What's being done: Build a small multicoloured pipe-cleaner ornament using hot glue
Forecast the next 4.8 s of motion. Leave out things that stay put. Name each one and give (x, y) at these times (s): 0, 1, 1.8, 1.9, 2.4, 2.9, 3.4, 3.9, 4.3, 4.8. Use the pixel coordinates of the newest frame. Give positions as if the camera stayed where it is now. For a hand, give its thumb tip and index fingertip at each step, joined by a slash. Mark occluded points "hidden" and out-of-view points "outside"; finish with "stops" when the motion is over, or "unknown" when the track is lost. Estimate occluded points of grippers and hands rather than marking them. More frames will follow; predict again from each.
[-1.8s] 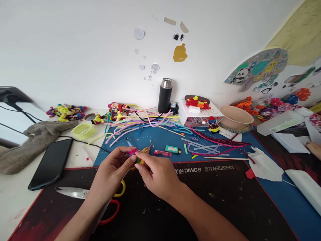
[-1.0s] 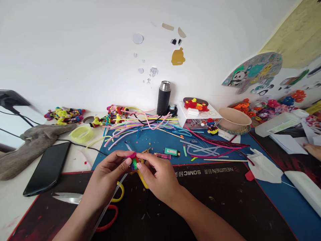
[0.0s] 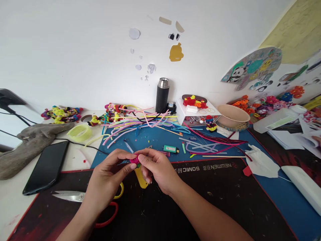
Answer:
left hand: (138, 163)/(136, 158) (137, 164)/(133, 162) (137, 161)/(134, 162) (137, 162)/(134, 162) (131, 160)/(131, 158) (134, 163)/(135, 162) stops
right hand: (137, 154)/(133, 156) (137, 155)/(134, 157) (137, 155)/(134, 157) (136, 154)/(134, 157) (139, 151)/(131, 154) (134, 157)/(130, 164) (135, 156)/(129, 161) (134, 157)/(131, 164) stops

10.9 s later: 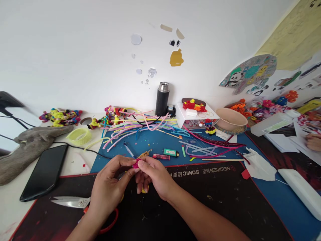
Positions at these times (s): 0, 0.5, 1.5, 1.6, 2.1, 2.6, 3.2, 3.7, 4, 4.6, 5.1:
left hand: (137, 166)/(135, 166) (136, 166)/(135, 166) (138, 165)/(135, 167) (138, 165)/(135, 166) (138, 165)/(134, 167) (137, 166)/(135, 167) (137, 163)/(131, 160) (135, 161)/(130, 157) (132, 162)/(132, 153) (135, 163)/(133, 159) (133, 160)/(134, 160)
right hand: (138, 159)/(135, 168) (138, 159)/(135, 168) (137, 159)/(135, 168) (138, 159)/(135, 168) (138, 159)/(135, 168) (138, 159)/(134, 168) (140, 157)/(135, 168) (134, 163)/(136, 168) (134, 164)/(137, 169) (138, 158)/(137, 167) (137, 160)/(137, 170)

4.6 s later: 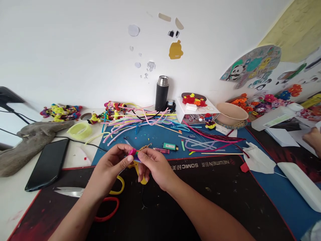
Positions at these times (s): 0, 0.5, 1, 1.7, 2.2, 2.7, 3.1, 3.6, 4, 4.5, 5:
left hand: (134, 155)/(132, 152) (132, 152)/(133, 153) (130, 152)/(133, 151) (135, 161)/(136, 151) (133, 157)/(133, 150) (133, 157)/(133, 151) (134, 157)/(133, 145) (129, 156)/(130, 148) (130, 155)/(132, 145) (130, 157)/(131, 150) (132, 159)/(134, 148)
right hand: (137, 150)/(137, 159) (136, 152)/(136, 162) (137, 151)/(139, 165) (141, 147)/(137, 165) (137, 150)/(137, 167) (135, 153)/(135, 159) (133, 157)/(136, 158) (132, 157)/(134, 157) (130, 159)/(136, 160) (128, 161)/(135, 160) (136, 152)/(136, 161)

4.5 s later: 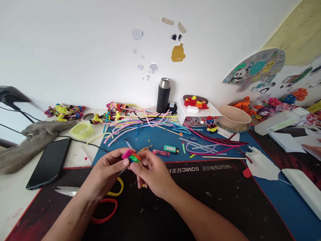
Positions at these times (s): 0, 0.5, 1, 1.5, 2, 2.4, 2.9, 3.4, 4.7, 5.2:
multicoloured pipe-cleaner ornament: (131, 157) (132, 156) (118, 150) (119, 148) (115, 146) (111, 144) (110, 145) (119, 148) (126, 153) (125, 153)
left hand: (130, 159)/(132, 152) (131, 160)/(134, 149) (120, 151)/(124, 145) (119, 149)/(124, 144) (115, 148)/(119, 142) (113, 148)/(115, 143) (112, 147)/(113, 144) (122, 154)/(122, 146) (130, 157)/(128, 150) (126, 154)/(126, 149)
right hand: (128, 162)/(135, 162) (136, 154)/(136, 162) (138, 152)/(136, 163) (162, 137)/(163, 157) (142, 157)/(146, 161) (157, 176)/(156, 180) (156, 180)/(157, 185) (187, 161)/(186, 164) (198, 151)/(196, 152) (187, 133)/(187, 132)

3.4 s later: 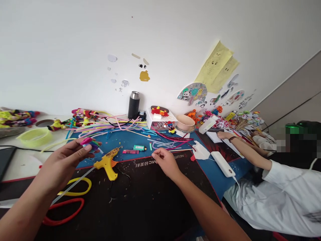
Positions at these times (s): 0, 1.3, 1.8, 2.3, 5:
multicoloured pipe-cleaner ornament: (90, 145) (98, 147) (95, 150) (96, 143) (101, 150)
magenta pipe cleaner: hidden hidden hidden (155, 129) (159, 139)
left hand: (94, 147)/(92, 145) (102, 147)/(99, 147) (97, 148)/(96, 148) (96, 143)/(94, 144) (106, 146)/(103, 151)
right hand: (152, 154)/(152, 157) (162, 148)/(161, 149) (154, 135)/(154, 135) (151, 126)/(150, 128) (153, 143)/(154, 144)

